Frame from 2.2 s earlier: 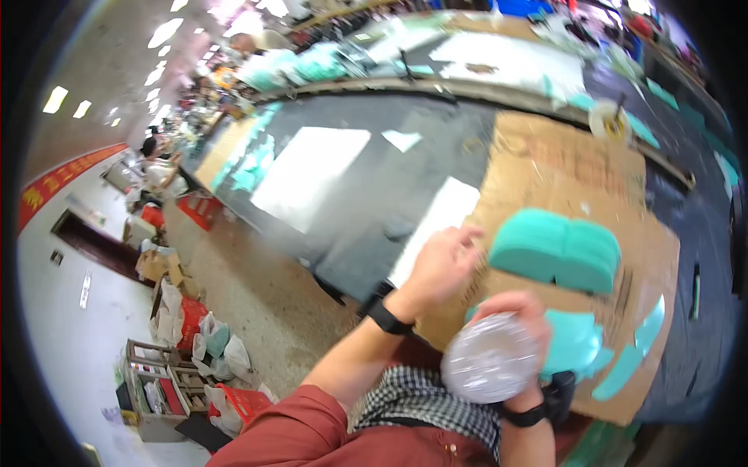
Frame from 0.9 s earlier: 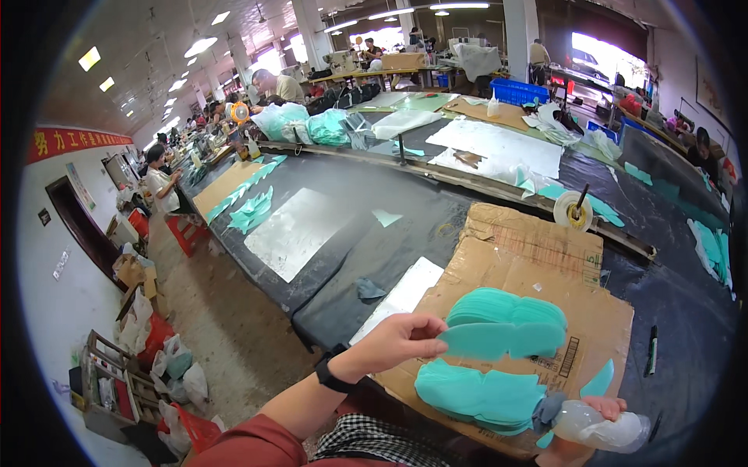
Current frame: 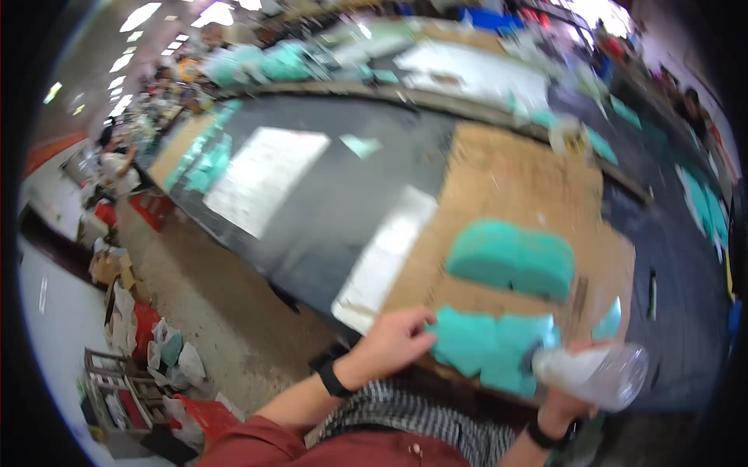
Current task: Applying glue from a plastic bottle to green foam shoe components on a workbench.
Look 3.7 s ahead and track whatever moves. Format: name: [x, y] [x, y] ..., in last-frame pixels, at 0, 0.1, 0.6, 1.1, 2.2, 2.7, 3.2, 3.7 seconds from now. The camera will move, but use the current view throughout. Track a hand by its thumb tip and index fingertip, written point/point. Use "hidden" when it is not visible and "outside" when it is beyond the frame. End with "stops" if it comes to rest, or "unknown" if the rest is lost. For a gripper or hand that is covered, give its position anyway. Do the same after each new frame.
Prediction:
clear plastic glue bottle with cloth tip: [590, 374] [596, 373] [514, 404] [540, 361] [609, 334] [634, 365] [568, 321] [547, 326]
green foam shoe piece: [491, 348] [481, 344] [460, 345] [473, 339] [486, 338] [474, 344] stops
left hand: [433, 336]/[431, 324] [420, 338]/[417, 325] [427, 339]/[424, 326] [435, 338]/[427, 327] [423, 333]/[424, 313] [401, 340]/[405, 326] [399, 353]/[403, 345] [410, 360]/[416, 354]
right hand: [586, 358]/[593, 343] [613, 362]/[609, 336] [554, 348]/[526, 328] [519, 329]/[541, 325] [636, 316]/[627, 283] [662, 351]/[651, 294] [606, 352]/[601, 286] [573, 328]/[548, 269]

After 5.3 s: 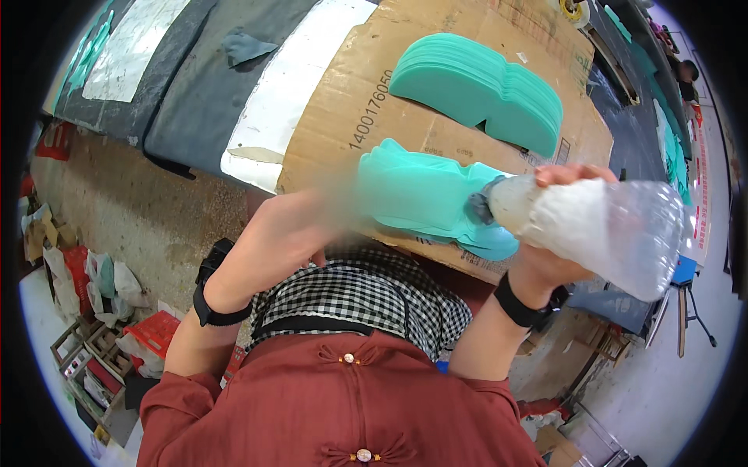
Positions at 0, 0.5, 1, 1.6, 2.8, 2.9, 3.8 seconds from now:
clear plastic glue bottle with cloth tip: [584, 228] [544, 202] [480, 292] [608, 184] [502, 284] [327, 270] [370, 58]
left hand: [344, 223]/[350, 215] [346, 223]/[351, 227] [335, 226]/[349, 224] [355, 210]/[342, 208] [313, 190]/[324, 180] [285, 186]/[299, 169] [317, 186]/[327, 189]
right hand: [623, 253]/[602, 169] [554, 182]/[504, 132] [541, 196]/[529, 163] [597, 180]/[613, 149] [520, 284]/[525, 255] [475, 224]/[353, 170] [453, 68]/[476, 36]

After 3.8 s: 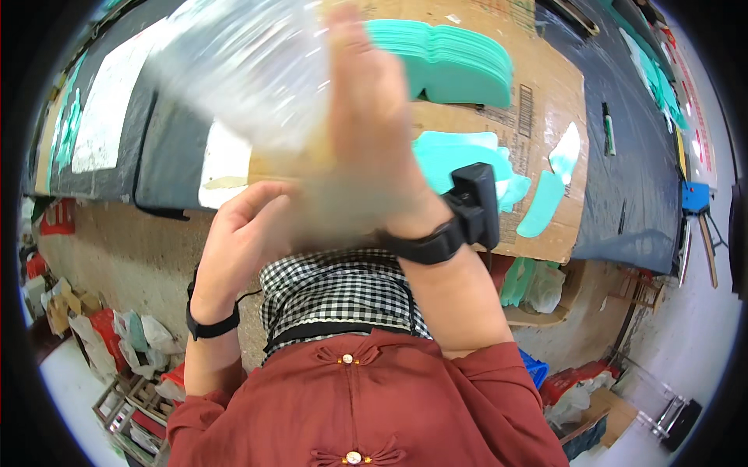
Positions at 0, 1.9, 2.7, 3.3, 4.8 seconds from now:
clear plastic glue bottle with cloth tip: [257, 76] [607, 213] [538, 220] [375, 253] [547, 251]
left hand: [278, 198]/[291, 198] [309, 206]/[322, 196] [283, 219]/[303, 202] [266, 215]/[278, 200] [311, 211]/[320, 200]
right hand: [333, 52]/[340, 15] [653, 213]/[628, 140] [590, 148]/[501, 126] [380, 96]/[334, 127] [605, 181]/[541, 157]

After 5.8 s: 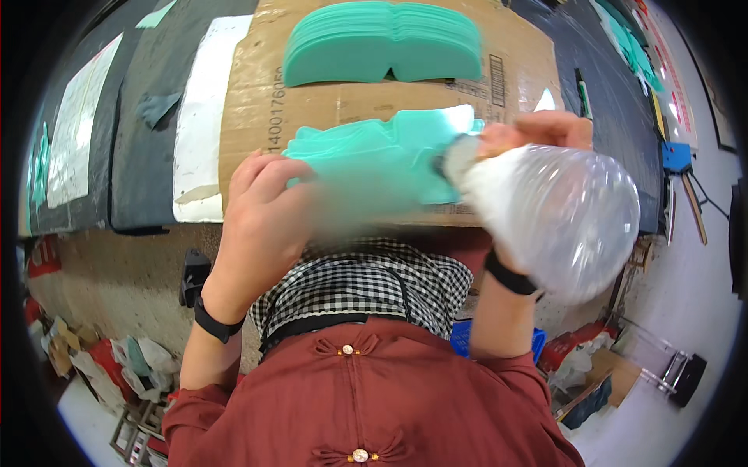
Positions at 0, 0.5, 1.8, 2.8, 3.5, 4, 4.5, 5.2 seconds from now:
clear plastic glue bottle with cloth tip: [549, 210] [541, 239] [513, 177] [537, 210] [586, 182] [569, 162] [572, 188] [636, 237]
left hand: [304, 203]/[321, 193] [289, 188]/[305, 163] [414, 250]/[413, 163] [442, 154]/[462, 205] [498, 195]/[475, 132] [491, 190]/[467, 156] [425, 206]/[430, 187] [314, 181]/[314, 142]
right hand: [491, 130]/[516, 124] [561, 174]/[513, 138] [556, 168]/[533, 127] [594, 222]/[540, 168] [604, 197]/[577, 158] [601, 171]/[551, 133] [621, 234]/[564, 134] [666, 284]/[659, 194]

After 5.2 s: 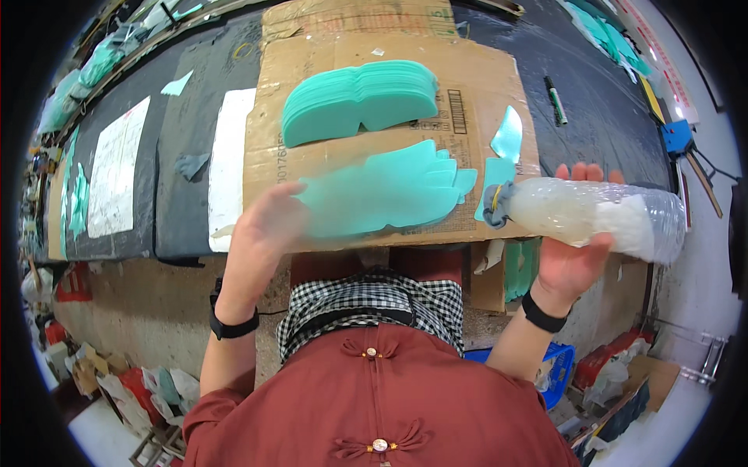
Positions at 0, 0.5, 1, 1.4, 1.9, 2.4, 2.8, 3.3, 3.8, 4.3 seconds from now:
clear plastic glue bottle with cloth tip: [590, 216] [506, 183] [479, 234] [370, 250] [464, 225] [535, 217] [534, 190] [582, 214] [428, 213] [377, 229]
green foam shoe piece: hidden hidden hidden hidden [363, 114] [363, 114] [363, 115] [365, 142] [340, 213] [326, 225]
left hand: [304, 216]/[304, 189] [297, 247]/[293, 231] [295, 235]/[298, 219] [271, 229]/[265, 197] [261, 226]/[253, 200] [231, 150]/[224, 134] [303, 125]/[278, 100] [275, 165]/[276, 147] [324, 219]/[321, 205] [273, 257]/[280, 238]
right hand: [628, 252]/[615, 169] [579, 183]/[501, 131] [508, 172]/[440, 191] [350, 155]/[311, 197] [491, 170]/[424, 187] [554, 193]/[514, 173] [552, 196]/[517, 159] [619, 214]/[600, 172] [457, 148]/[385, 161] [343, 172]/[316, 188]

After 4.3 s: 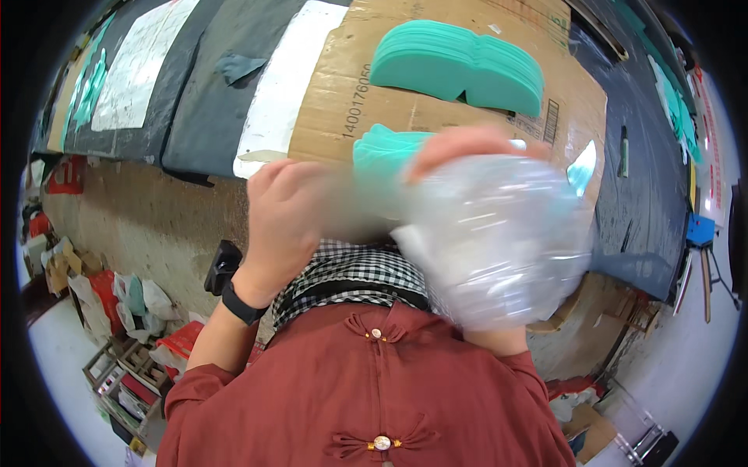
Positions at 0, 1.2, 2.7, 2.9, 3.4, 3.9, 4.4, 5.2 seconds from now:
clear plastic glue bottle with cloth tip: [493, 236] [607, 245] [586, 240] [586, 240] [600, 256] [583, 237] [496, 179] [572, 210]
green foam shoe piece: [386, 187] [431, 190] [411, 183] stops
left hand: [316, 204]/[333, 186] [354, 188]/[368, 168] [372, 187]/[372, 157] [379, 197]/[386, 171] [359, 183]/[384, 178] [340, 199]/[367, 185] [302, 211]/[318, 191] [357, 175]/[364, 142]
right hand: [492, 158]/[423, 152] [620, 229]/[606, 191] [613, 245]/[603, 220] [615, 246]/[604, 216] [629, 272]/[621, 227] [588, 204]/[544, 166] [515, 103]/[436, 104] [612, 194]/[557, 136]

